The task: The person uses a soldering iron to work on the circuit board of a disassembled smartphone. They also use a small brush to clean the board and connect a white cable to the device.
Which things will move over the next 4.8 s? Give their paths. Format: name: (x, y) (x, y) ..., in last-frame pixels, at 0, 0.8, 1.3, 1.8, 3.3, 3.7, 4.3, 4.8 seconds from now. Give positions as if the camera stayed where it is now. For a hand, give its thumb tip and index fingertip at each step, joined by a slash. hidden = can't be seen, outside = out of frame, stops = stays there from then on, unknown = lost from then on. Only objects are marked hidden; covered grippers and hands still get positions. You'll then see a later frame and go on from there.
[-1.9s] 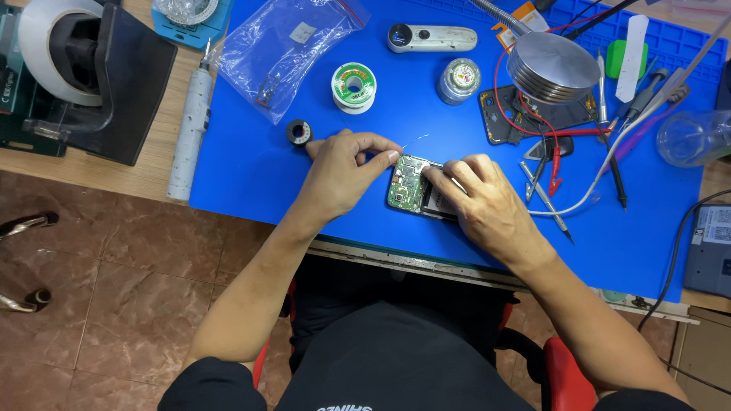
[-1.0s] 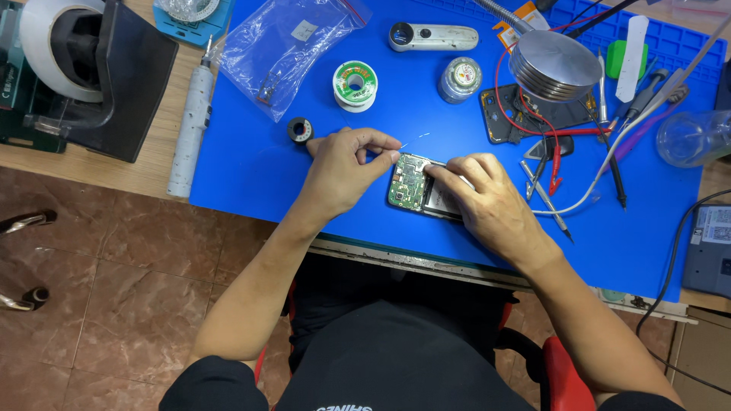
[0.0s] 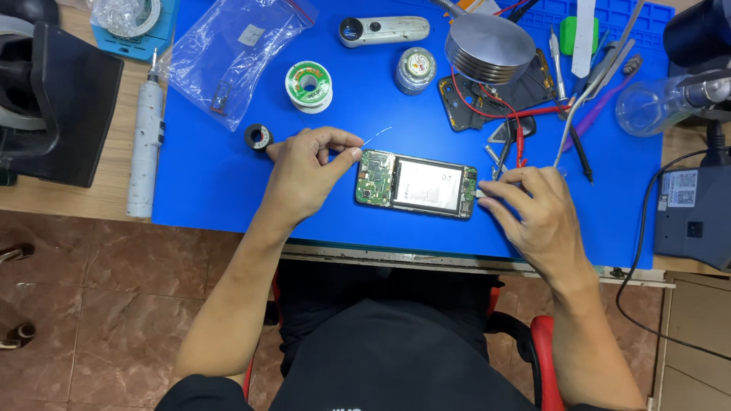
soldering iron with green grip: hidden hidden hidden hidden outside outside (478, 171) (473, 167)
white cable: (569, 123) (529, 109) (553, 103) stops
left hand: (356, 155)/(358, 147) (353, 152)/(357, 148) (363, 161)/(366, 158) (384, 159)/(383, 157) (372, 144)/(377, 143) (381, 153)/(382, 151) (382, 159)/(379, 161) (380, 152)/(373, 157)
right hand: (481, 196)/(483, 187) (495, 193)/(487, 190) (412, 209)/(418, 152) (474, 206)/(476, 182) outside outside/(728, 276) (448, 165)/(449, 151) (450, 165)/(451, 149)

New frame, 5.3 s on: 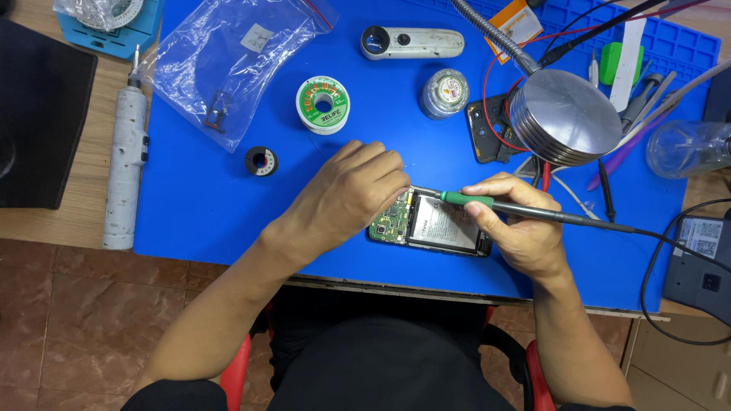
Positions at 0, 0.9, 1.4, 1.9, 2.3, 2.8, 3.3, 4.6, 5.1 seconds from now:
soldering iron with green grip: (500, 207) (497, 207) (496, 205) (498, 202) (506, 215) (504, 239) (489, 244) (451, 265) (468, 261)
left hand: (401, 184)/(393, 190) (401, 182)/(396, 188) (400, 182)/(396, 188) (401, 183)/(396, 186) (391, 173)/(391, 175) (389, 206)/(390, 204) (395, 201)/(389, 203) stops
right hand: (467, 202)/(469, 191) (462, 203)/(462, 191) (461, 201)/(461, 190) (467, 199)/(467, 187) (475, 208)/(477, 195) (465, 230)/(472, 209) (451, 225)/(461, 219) (423, 233)/(438, 244) (443, 231)/(455, 237)

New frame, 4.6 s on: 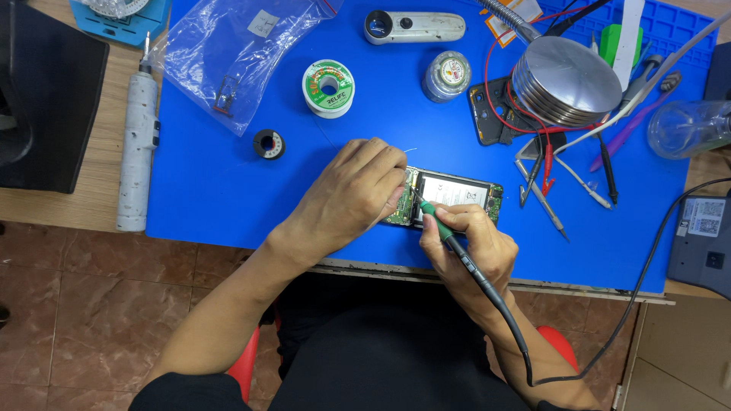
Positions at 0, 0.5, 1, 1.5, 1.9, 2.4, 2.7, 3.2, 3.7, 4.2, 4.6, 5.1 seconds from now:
soldering iron with green grip: (455, 243) (471, 240) (501, 215) (503, 200) (502, 198) (499, 195) (502, 189) (499, 187) (498, 186) stops
right hand: (427, 213)/(441, 224) (446, 211)/(458, 216) (472, 195)/(484, 187) (471, 189)/(476, 176) (471, 187)/(474, 174) (464, 185)/(466, 174) (468, 181)/(468, 168) (464, 182)/(465, 167) (465, 181)/(466, 167) (459, 183)/(461, 168) stops

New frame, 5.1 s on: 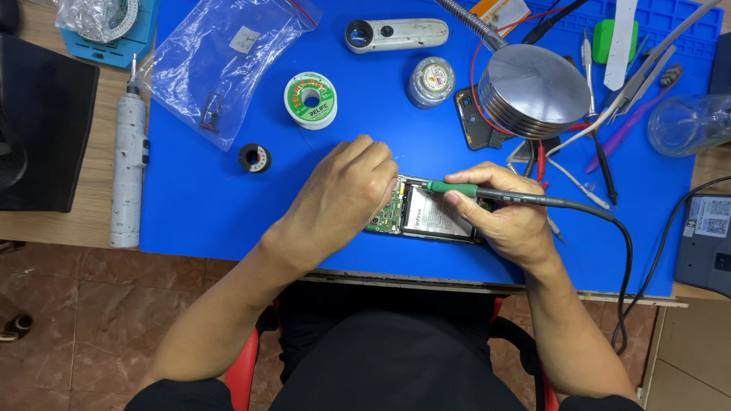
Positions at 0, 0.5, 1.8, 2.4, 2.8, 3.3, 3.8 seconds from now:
soldering iron with green grip: (484, 193) (489, 185) (485, 183) (485, 183) (487, 181) (492, 181) (531, 200)
left hand: (386, 176)/(379, 185) (387, 175)/(381, 185) (389, 175)/(383, 182) (388, 176)/(382, 182) (388, 177)/(383, 183) (378, 160)/(385, 160) (362, 164)/(373, 165)
right hand: (448, 190)/(448, 176) (457, 185)/(456, 167) (450, 186)/(448, 171) (451, 185)/(449, 170) (457, 184)/(455, 169) (464, 181)/(463, 163) (499, 194)/(503, 179)

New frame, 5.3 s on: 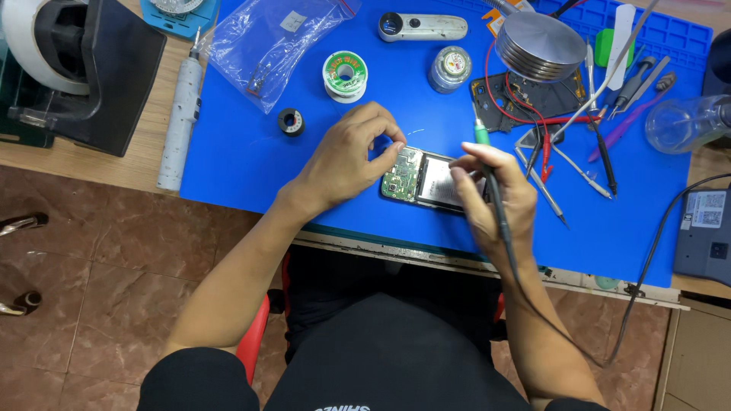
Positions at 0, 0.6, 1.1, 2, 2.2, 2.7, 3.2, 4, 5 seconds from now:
disassembled smartphone: (436, 180) (436, 180) (436, 180) (436, 180) (436, 180) (446, 180) (441, 171) (456, 163) (456, 163)
soldering iron with green grip: (489, 169) (445, 158) (442, 160) (505, 205) (503, 205) (483, 219) (476, 191) (492, 233) (470, 246)
left hand: (400, 149)/(401, 145) (376, 124)/(393, 120) (404, 156)/(410, 150) (403, 168)/(405, 164) (404, 168)/(405, 162) (408, 166)/(406, 165) (407, 183)/(404, 183) (408, 186)/(409, 189) (411, 180)/(412, 186)
right hand: (455, 169)/(465, 143) (411, 155)/(423, 133) (409, 158)/(421, 140) (486, 190)/(486, 178) (475, 193)/(483, 178) (455, 200)/(461, 186) (453, 196)/(455, 182) (474, 224)/(479, 200) (446, 231)/(455, 217)

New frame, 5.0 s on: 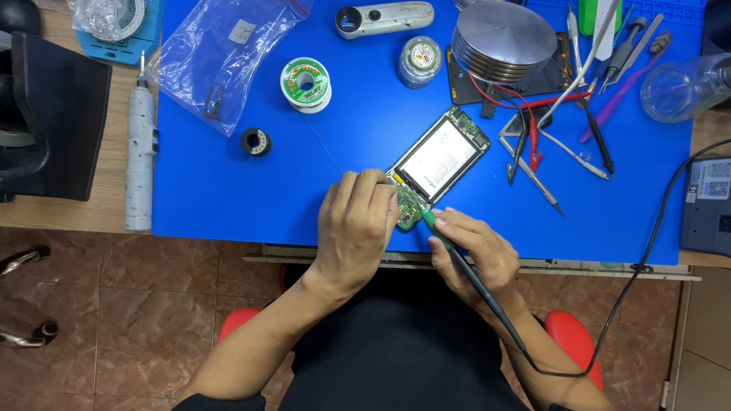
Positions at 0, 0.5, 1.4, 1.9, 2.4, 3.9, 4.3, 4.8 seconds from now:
soldering iron with green grip: (455, 253) (458, 240) (456, 237) (456, 238) (456, 237) (468, 240) (467, 241) (543, 226)
left hand: (387, 188)/(389, 195) (387, 188)/(388, 196) (387, 188)/(389, 197) (387, 188)/(389, 198) (387, 188)/(389, 198) (387, 188)/(390, 196) (387, 189)/(389, 196) (389, 191)/(378, 167)
right hand: (429, 239)/(436, 225) (431, 227)/(435, 215) (429, 221)/(432, 209) (428, 222)/(430, 210) (427, 222)/(429, 210) (442, 223)/(443, 215) (441, 226)/(442, 214) (510, 213)/(515, 192)

